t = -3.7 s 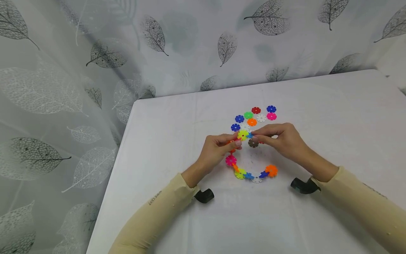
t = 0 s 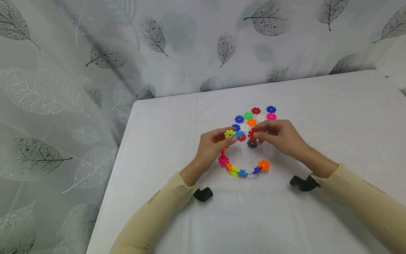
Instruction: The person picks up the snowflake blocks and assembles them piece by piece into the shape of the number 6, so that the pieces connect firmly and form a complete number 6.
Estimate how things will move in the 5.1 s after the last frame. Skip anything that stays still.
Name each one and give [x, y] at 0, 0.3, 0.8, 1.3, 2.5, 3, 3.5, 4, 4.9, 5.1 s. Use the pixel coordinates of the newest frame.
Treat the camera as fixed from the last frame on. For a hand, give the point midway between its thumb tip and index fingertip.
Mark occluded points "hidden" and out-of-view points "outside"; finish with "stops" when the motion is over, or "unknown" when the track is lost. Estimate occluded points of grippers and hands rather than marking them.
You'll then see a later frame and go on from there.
red snowflake block: [252, 134] [250, 133] [248, 134] [247, 134] [242, 133] stops
right hand: [255, 134] [254, 132] [252, 133] [252, 135] [263, 118] [257, 139] [255, 145] [253, 143] stops

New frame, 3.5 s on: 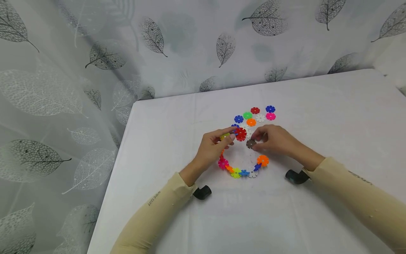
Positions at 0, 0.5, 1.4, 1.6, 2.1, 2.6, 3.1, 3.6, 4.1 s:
brown snowflake block: [251, 143] [247, 141] [248, 138] [249, 137] [249, 137] [250, 139] [249, 140] [246, 137] [245, 135]
right hand: [255, 145] [252, 142] [252, 142] [252, 140] [253, 140] [253, 142] [251, 142] [272, 111] [278, 107]

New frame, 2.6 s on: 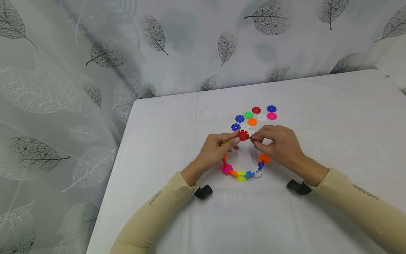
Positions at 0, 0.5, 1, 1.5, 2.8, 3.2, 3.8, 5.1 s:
red snowflake block: [243, 135] [241, 135] [239, 133] [237, 132] [230, 134] stops
brown snowflake block: [251, 138] [250, 139] [248, 136] [246, 135] [239, 136] stops
pink snowflake block: [271, 116] [271, 116] [271, 116] [271, 116] [275, 129] [272, 133] [253, 136] [250, 140]
left hand: [242, 137] [240, 133] [237, 132] [235, 132] [233, 133] [236, 135] [237, 135] [240, 139]
right hand: [254, 141] [253, 142] [274, 110] [280, 107] [279, 132] [273, 135] [258, 136] [255, 139]

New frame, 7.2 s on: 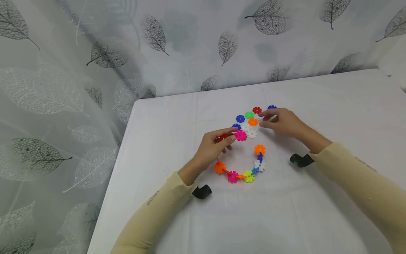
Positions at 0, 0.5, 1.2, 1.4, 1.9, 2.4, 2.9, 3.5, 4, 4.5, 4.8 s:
curved chain of multicolored snowflake blocks: [233, 177] [234, 177] [234, 177] [235, 177] [235, 178] [236, 178] [238, 178] [243, 179] stops
red snowflake block: [223, 138] [222, 138] [221, 138] [221, 138] [220, 139] [220, 139] hidden hidden [222, 142] [224, 146] [225, 149]
pink snowflake block: [240, 135] [241, 137] [240, 137] [241, 137] [238, 137] [238, 136] [240, 137] [240, 138] [249, 149] [249, 149] [249, 153]
white snowflake block: [252, 133] [252, 134] [251, 133] [251, 137] [248, 140] [248, 139] [248, 141] [249, 141] [242, 151] stops
right hand: [261, 120] [255, 134] [256, 136] [255, 139] [252, 143] [253, 145] [254, 145] [252, 143] [259, 131] [254, 141] [252, 155]

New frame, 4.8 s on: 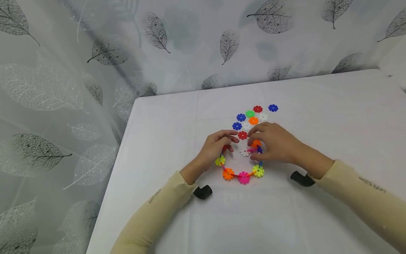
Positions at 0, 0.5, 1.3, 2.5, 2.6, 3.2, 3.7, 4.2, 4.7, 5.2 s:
red snowflake block: [226, 147] [226, 148] [228, 139] [229, 140] stops
pink snowflake block: [252, 150] [252, 150] [252, 132] [246, 135] [246, 134] [249, 135] stops
white snowflake block: [245, 152] [245, 151] [250, 142] [251, 143] [251, 143] [252, 144] stops
left hand: [236, 136] [235, 137] [239, 138] [241, 138] [241, 138] [242, 138] [241, 137] [243, 139] stops
right hand: [252, 154] [254, 153] [251, 132] [248, 133] [248, 133] [251, 133] stops

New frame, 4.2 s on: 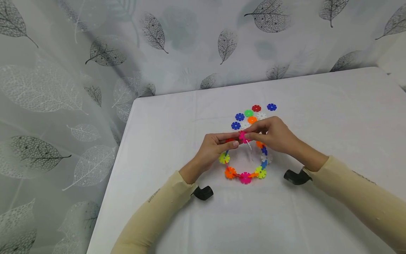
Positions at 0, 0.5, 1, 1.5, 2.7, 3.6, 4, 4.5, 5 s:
red snowflake block: [229, 141] [230, 141] [230, 141] [230, 141] [231, 147] [230, 149] [229, 150] [230, 149] [222, 144]
pink snowflake block: [244, 137] [245, 137] [246, 137] [246, 137] [243, 138] [244, 140] [243, 139] [242, 139] [231, 132]
white snowflake block: [249, 146] [250, 145] [251, 145] [251, 146] [248, 142] [244, 145] [243, 146] [239, 147] [227, 141]
left hand: [241, 138] [241, 139] [242, 139] [243, 139] [242, 135] [243, 136] [241, 136] [240, 134] [231, 130]
right hand: [247, 135] [249, 135] [250, 135] [251, 134] [248, 139] [246, 148] [246, 147] [246, 149] [252, 137]

